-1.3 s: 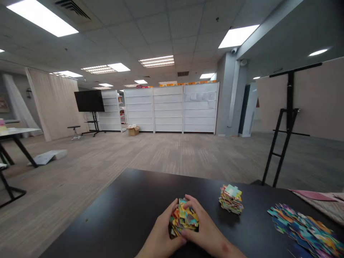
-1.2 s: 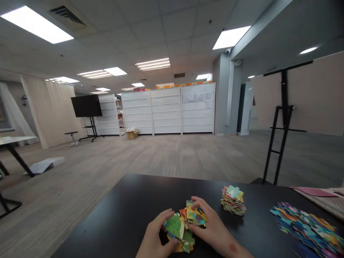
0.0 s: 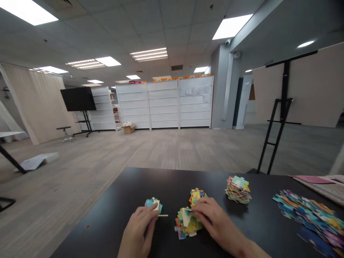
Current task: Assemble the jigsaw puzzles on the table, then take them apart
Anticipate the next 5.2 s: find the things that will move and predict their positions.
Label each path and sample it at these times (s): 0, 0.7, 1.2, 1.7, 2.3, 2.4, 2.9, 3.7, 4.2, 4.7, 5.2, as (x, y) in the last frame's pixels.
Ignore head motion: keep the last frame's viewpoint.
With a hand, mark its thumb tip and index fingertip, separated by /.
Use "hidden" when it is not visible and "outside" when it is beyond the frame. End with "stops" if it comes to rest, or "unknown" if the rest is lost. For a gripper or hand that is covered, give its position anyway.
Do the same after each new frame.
green puzzle piece with cream stripes: hidden (218, 239) (221, 245) stops
green puzzle piece: hidden outside outside outside outside hidden hidden hidden (191, 221) (196, 214) (196, 214)
orange and yellow puzzle piece: hidden hidden (191, 220) (190, 220) (182, 217) (182, 216) (160, 225) outside (163, 248) (166, 247) (166, 247)
cream puzzle piece with green hill: hidden (192, 221) (181, 229) (156, 233) stops
yellow, grey and teal puzzle piece: hidden hidden hidden hidden (195, 225) (189, 251) (185, 254) (193, 239) (191, 254) (193, 243) (192, 244)
blue and cream puzzle piece: (154, 206) (151, 207) (151, 207) (151, 207) (151, 207) (151, 207) (151, 207) (151, 207) (151, 207) (151, 200) (127, 212)
green, yellow and blue puzzle piece: hidden hidden hidden hidden hidden hidden (178, 216) (181, 205) stops
left hand: (154, 220)/(161, 216) (185, 255)/(193, 228) (169, 243)/(176, 232) (179, 250)/(186, 227) (178, 228)/(185, 206) (176, 227)/(184, 206) (156, 238)/(161, 210) outside/(167, 254) outside/(164, 245) (150, 206)/(151, 191) (121, 215)/(124, 215)
right hand: (197, 213)/(191, 214) (206, 240)/(211, 251) (207, 207)/(200, 200) (204, 207)/(199, 193) (197, 249)/(185, 206) outside/(179, 232) outside/(180, 240) outside/(195, 242) outside/(190, 252) outside/(196, 243) (203, 253)/(196, 240)

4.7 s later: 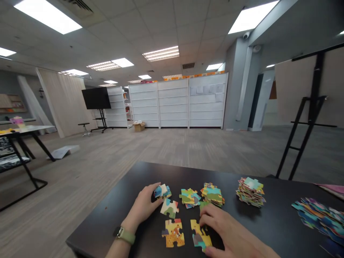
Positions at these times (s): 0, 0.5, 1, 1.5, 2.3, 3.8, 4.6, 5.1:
yellow, grey and teal puzzle piece: (200, 235) (200, 235) (198, 235) (198, 236) (199, 236) (205, 230) stops
teal and green puzzle piece: hidden hidden hidden hidden (212, 190) (213, 189) (198, 247) outside
blue and cream puzzle piece: (162, 191) (139, 199) hidden hidden (144, 206) stops
blue and yellow puzzle piece: hidden (161, 192) hidden hidden (140, 179) (139, 183) stops
left hand: (160, 197)/(161, 184) (134, 202)/(136, 202) (161, 207)/(168, 197) (156, 197)/(160, 187) (141, 182)/(138, 178) (172, 208)/(175, 205) (196, 255)/(195, 235) outside/(201, 253)
right hand: (210, 256)/(204, 236) (211, 245)/(204, 233) (202, 239)/(201, 231) (203, 240)/(201, 232) (205, 238)/(201, 230) (214, 194)/(214, 185) (213, 243)/(201, 226) (211, 243)/(201, 222)

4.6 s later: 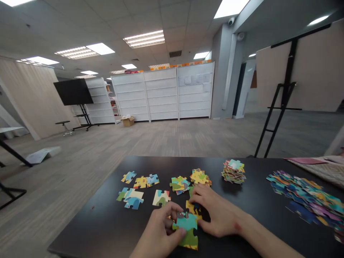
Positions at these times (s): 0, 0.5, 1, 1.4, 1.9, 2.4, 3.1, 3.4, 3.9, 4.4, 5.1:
teal and green puzzle piece: (187, 229) (197, 241) (198, 242) (198, 242) (198, 242) (198, 242) (201, 250) (203, 253) (203, 252) (196, 236) (187, 243)
yellow and lime puzzle piece: (199, 175) (199, 175) (199, 175) (199, 175) (199, 177) (179, 204) (225, 246) (224, 252) (225, 253) (230, 245) (238, 235)
teal, green and red puzzle piece: hidden hidden hidden hidden hidden (198, 175) (198, 175) (198, 175) (198, 175) (198, 175) (195, 186)
left hand: (186, 235)/(184, 218) outside/(190, 232) (192, 251)/(186, 239) (188, 245)/(191, 234) (198, 251)/(196, 223) (178, 213)/(174, 197) outside/(203, 239) outside/(206, 242) outside/(208, 251) (202, 248)/(203, 247) (169, 249)/(174, 225)
right hand: (201, 222)/(190, 208) (199, 222)/(190, 205) (204, 210)/(192, 200) (201, 226)/(191, 207) (205, 183)/(200, 175) (192, 213)/(182, 190) (225, 230)/(215, 217) (228, 246)/(214, 227) outside/(217, 246) unknown

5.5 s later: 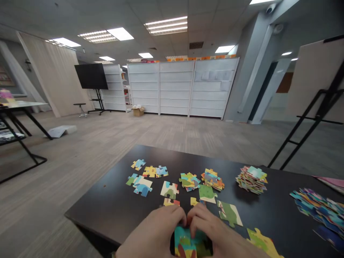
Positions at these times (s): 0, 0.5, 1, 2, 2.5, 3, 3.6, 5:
yellow, grey and teal puzzle piece: (203, 213) (203, 213) (203, 213) (203, 213) (200, 215) (202, 218) (203, 219) (206, 221)
teal and green puzzle piece: (200, 244) (202, 243) (202, 247) (204, 243) (208, 246) (208, 246) (208, 246) (197, 244)
teal, green and red puzzle piece: (183, 242) (177, 243) (181, 244) (184, 245) (187, 244) (186, 248) (187, 248) (176, 243)
left hand: outside/(185, 232) outside/(184, 243) outside/(189, 240) (190, 253)/(195, 244) (191, 247)/(197, 238) (195, 253)/(200, 247) outside/(199, 247) outside/(187, 244)
right hand: outside/(194, 245) outside/(195, 239) outside/(194, 249) (222, 210)/(208, 202) (213, 228)/(202, 214) (218, 232)/(204, 221) (217, 234)/(206, 221) (215, 239)/(206, 220)

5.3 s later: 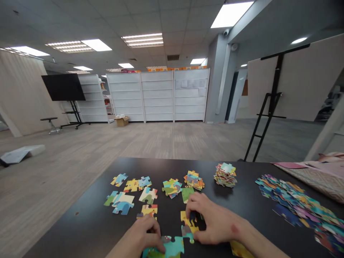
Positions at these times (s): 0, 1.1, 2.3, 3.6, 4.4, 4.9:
teal and green puzzle piece: (174, 247) (175, 248) (183, 252) stops
grey, teal and yellow puzzle piece: (193, 177) (193, 179) (172, 234) (164, 235) (165, 231) (165, 232)
left hand: outside/(167, 254) (170, 247)/(172, 253) outside/(175, 229) outside/(166, 242) (161, 248)/(162, 242) (161, 233)/(165, 231)
right hand: (198, 240)/(189, 221) (199, 188)/(194, 176) (187, 243)/(177, 234) outside/(167, 249) (180, 252)/(165, 249) (185, 226)/(172, 217)

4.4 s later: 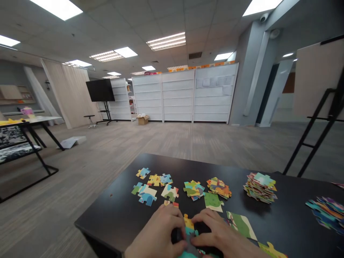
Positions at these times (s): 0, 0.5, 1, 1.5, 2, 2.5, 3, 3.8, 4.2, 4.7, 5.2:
yellow, grey and teal puzzle piece: (225, 239) (225, 239) (225, 239) (225, 239) (226, 236) (227, 234) (228, 232) (215, 230) stops
teal and green puzzle piece: outside outside outside outside outside (201, 255) (193, 249) (195, 250) (196, 250) (195, 252) (186, 242)
grey, teal and yellow puzzle piece: (188, 233) (188, 234) (187, 234) (187, 234) (184, 237) (183, 240) (175, 229) (178, 232) (178, 233) hidden hidden
teal puzzle piece with grey patch: hidden hidden hidden (198, 200) (205, 227) (199, 235) (192, 227) (193, 228) (194, 228) (197, 227) hidden
green, yellow and blue puzzle piece: (193, 188) (193, 188) (195, 192) (185, 188) stops
left hand: (184, 248)/(186, 243) (184, 234)/(189, 234) (178, 215)/(185, 207) (182, 204)/(188, 191) outside/(193, 230) outside/(201, 246) outside/(187, 240) outside/(192, 236) outside/(193, 239) outside/(211, 237) outside/(198, 228)
right hand: outside/(190, 251) (210, 234)/(195, 220) (210, 209)/(203, 206) (210, 211)/(202, 201) (219, 237)/(204, 222) (215, 253)/(202, 244) (229, 255)/(215, 220) (217, 250)/(207, 236) (217, 256)/(205, 220) (214, 220)/(205, 203) (244, 226)/(237, 214)

